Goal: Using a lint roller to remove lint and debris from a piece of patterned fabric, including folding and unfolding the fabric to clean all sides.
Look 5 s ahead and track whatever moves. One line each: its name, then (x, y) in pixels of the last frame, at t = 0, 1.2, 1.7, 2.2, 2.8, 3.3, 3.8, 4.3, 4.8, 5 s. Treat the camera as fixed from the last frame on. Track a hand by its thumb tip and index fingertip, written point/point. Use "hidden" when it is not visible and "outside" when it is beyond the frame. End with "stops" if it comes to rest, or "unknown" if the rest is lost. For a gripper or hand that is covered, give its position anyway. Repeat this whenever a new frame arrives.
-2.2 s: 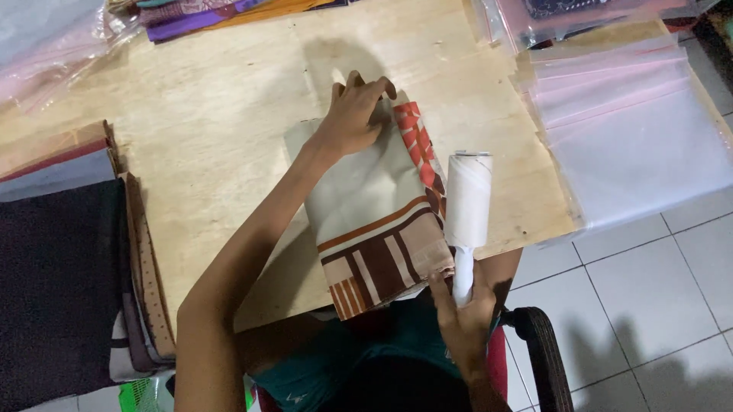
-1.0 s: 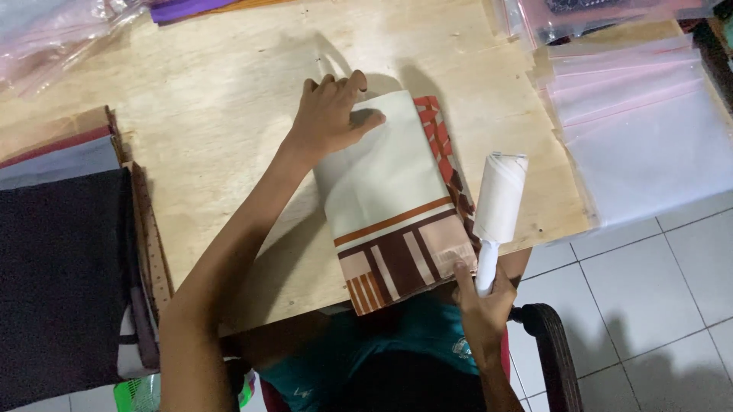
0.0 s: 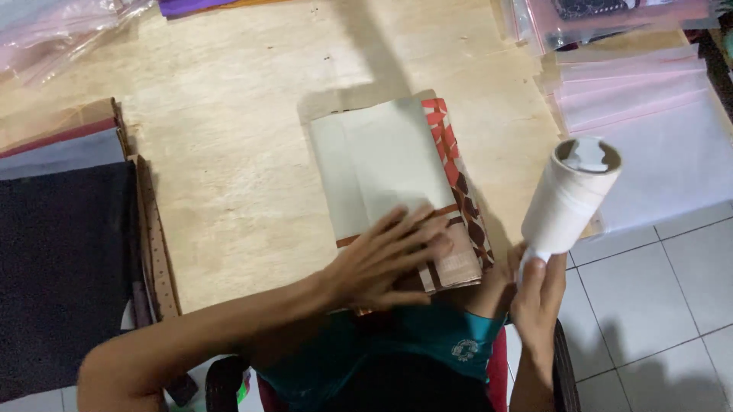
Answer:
white lint roller: (564, 213) (363, 174) (345, 113) (344, 115) (365, 181) (413, 346) (428, 174) (450, 303) (501, 168) (390, 138)
left hand: (430, 301)/(452, 238) (408, 334)/(445, 274) (410, 339)/(444, 274) (410, 347)/(444, 273) (377, 121)/(383, 120) (376, 163)/(375, 143) (422, 123)/(433, 115) (421, 153)/(442, 132) (392, 177)/(383, 130) (369, 172)/(343, 121)
right hand: (538, 255)/(523, 242) (413, 169)/(399, 153) (397, 124)/(389, 107) (388, 118)/(380, 103) (411, 182)/(401, 168) (463, 311)/(452, 303) (478, 180)/(459, 160) (509, 290)/(479, 280) (510, 221)/(515, 201) (424, 191)/(429, 166)

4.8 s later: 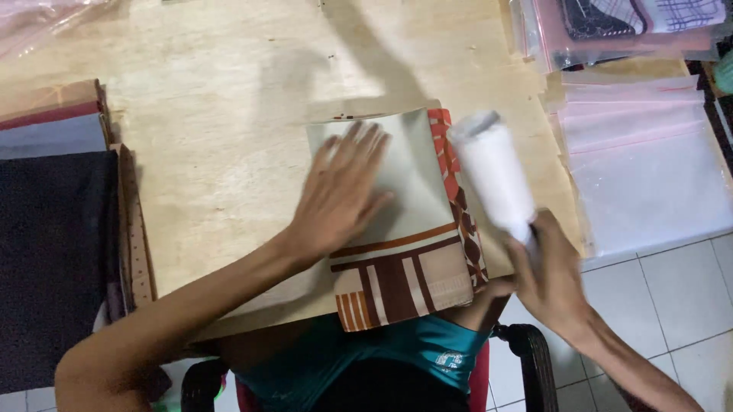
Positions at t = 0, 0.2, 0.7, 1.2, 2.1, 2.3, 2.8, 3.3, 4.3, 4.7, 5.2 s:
white lint roller: (500, 185) (390, 146) (438, 112) (441, 132) (412, 115) (419, 90) (425, 149) (439, 255) (373, 256) (398, 322) (366, 214)
left hand: (390, 187)/(384, 137) (366, 180)/(342, 124) (369, 187)/(340, 123) (369, 189)/(340, 124) (423, 334)/(457, 276) (424, 337)/(460, 277) (411, 109)/(444, 106) (413, 143)/(439, 123) (387, 143)/(411, 111) (386, 132)/(407, 91) (404, 330)/(441, 292)
right hand: (506, 240)/(512, 220) (421, 203)/(427, 178) (452, 154)/(453, 154) (451, 173)/(464, 171) (455, 126)/(444, 116) (457, 115)/(456, 97) (465, 155)/(453, 141) (489, 264)/(475, 250) (432, 247)/(405, 240) (443, 309)/(435, 298) (406, 207)/(396, 193)

